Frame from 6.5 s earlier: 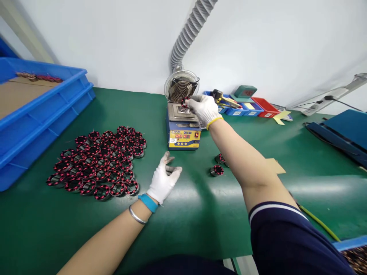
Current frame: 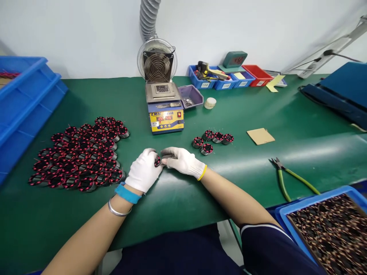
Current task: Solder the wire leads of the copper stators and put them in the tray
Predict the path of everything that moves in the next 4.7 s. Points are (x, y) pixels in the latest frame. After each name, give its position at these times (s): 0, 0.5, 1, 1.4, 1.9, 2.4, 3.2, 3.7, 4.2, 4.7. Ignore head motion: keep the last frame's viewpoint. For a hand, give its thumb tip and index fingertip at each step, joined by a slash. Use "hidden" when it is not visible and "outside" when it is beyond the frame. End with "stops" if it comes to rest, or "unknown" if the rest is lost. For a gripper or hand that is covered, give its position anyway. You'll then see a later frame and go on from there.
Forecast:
black stator with red copper windings: (157, 160) (158, 160) (167, 150) (167, 152) (167, 149) (165, 151) (176, 98) (170, 75) (172, 73) (150, 129)
left hand: (159, 162)/(156, 159) (165, 162)/(161, 147) (161, 160)/(161, 164) (160, 155)/(158, 162) (170, 162)/(169, 152) (172, 161)/(167, 163) (161, 149)/(163, 158) (167, 154)/(168, 158) (167, 153)/(167, 154) (158, 149)/(148, 135)
right hand: (160, 161)/(158, 152) (157, 161)/(159, 152) (165, 153)/(169, 144) (164, 152)/(169, 145) (169, 145)/(167, 142) (166, 150)/(167, 143) (173, 98)/(179, 89) (168, 80)/(171, 71) (169, 77)/(174, 68) (146, 127)/(154, 114)

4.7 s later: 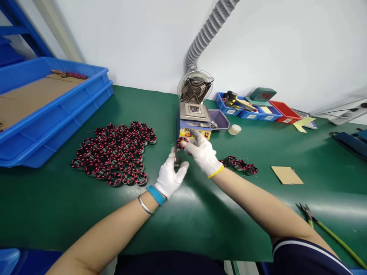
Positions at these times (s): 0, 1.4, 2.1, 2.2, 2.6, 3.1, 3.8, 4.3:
black stator with red copper windings: (182, 143) (196, 103) (199, 101) (202, 101) (201, 162) (215, 165) stops
black stator with red copper windings: (140, 179) (140, 179) (140, 179) (140, 179) (140, 179) (142, 178) (179, 171) (185, 169)
left hand: (186, 163)/(177, 148) (190, 169)/(181, 151) (190, 168)/(182, 151) (190, 169)/(182, 151) (192, 175)/(185, 154) (151, 180)/(146, 179) (181, 175)/(181, 161) (175, 160)/(175, 164)
right hand: (181, 141)/(187, 130) (194, 104)/(198, 104) (197, 103)/(200, 103) (200, 102)/(202, 104) (202, 160)/(200, 159) unknown

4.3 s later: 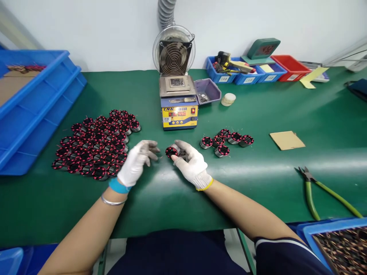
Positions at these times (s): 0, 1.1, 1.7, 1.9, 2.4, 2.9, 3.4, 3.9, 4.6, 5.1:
black stator with red copper windings: (172, 152) (172, 153) (182, 80) (178, 65) (175, 68) (163, 104) (150, 144) (168, 104) (167, 67) (181, 67)
left hand: (152, 145)/(158, 149) (163, 158)/(160, 164) (161, 147)/(162, 152) (162, 149)/(163, 152) (164, 150)/(166, 152) (161, 147)/(154, 133) (155, 148)/(152, 134) (165, 152)/(155, 134) (165, 153)/(161, 137) (165, 152)/(161, 137)
right hand: (172, 156)/(173, 142) (172, 158)/(174, 142) (180, 87)/(183, 73) (177, 74)/(179, 65) (176, 76)/(176, 67) unknown

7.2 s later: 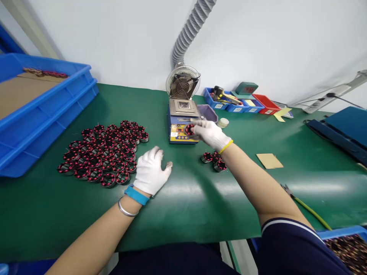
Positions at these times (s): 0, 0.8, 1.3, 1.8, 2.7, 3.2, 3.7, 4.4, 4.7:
black stator with red copper windings: (190, 130) (204, 153) stops
black stator with red copper windings: hidden (136, 150) (174, 171) (171, 169) (168, 171) (171, 170) (173, 167) (178, 164) (179, 164)
left hand: (168, 162)/(163, 152) (143, 153)/(139, 152) (175, 175)/(170, 155) (181, 178)/(168, 159) (173, 175)/(170, 165) (177, 173)/(175, 160) (174, 171)/(175, 161) (164, 156)/(160, 163) (182, 170)/(176, 174)
right hand: (190, 135)/(188, 133) (167, 180)/(164, 167) (186, 157)/(180, 153) (182, 164)/(176, 155) (180, 167)/(177, 165) (172, 169)/(170, 158) (175, 170)/(176, 156) (177, 167)/(178, 156) (179, 166)/(180, 154)

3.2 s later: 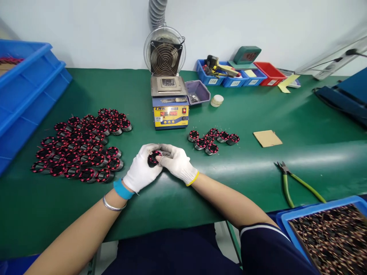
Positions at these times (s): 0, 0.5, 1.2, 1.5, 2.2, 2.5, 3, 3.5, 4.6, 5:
black stator with red copper windings: (154, 158) (157, 154) (161, 152) (161, 151) (164, 150) (172, 132) (167, 65) (166, 62) (159, 110) (167, 69)
left hand: (161, 161)/(159, 148) (159, 159)/(160, 148) (139, 144)/(137, 152) (162, 158)/(158, 162) (138, 151)/(137, 156) (155, 152)/(155, 156) (158, 155)/(159, 158) (158, 155)/(160, 157) (163, 159)/(153, 137) (160, 156)/(156, 139)
right hand: (155, 157)/(154, 146) (159, 158)/(160, 143) (160, 154)/(162, 142) (162, 154)/(163, 140) (163, 154)/(165, 140) (170, 133)/(172, 119) (169, 73)/(169, 65) (167, 72)/(167, 63) (156, 108)/(160, 105) (165, 71)/(170, 66)

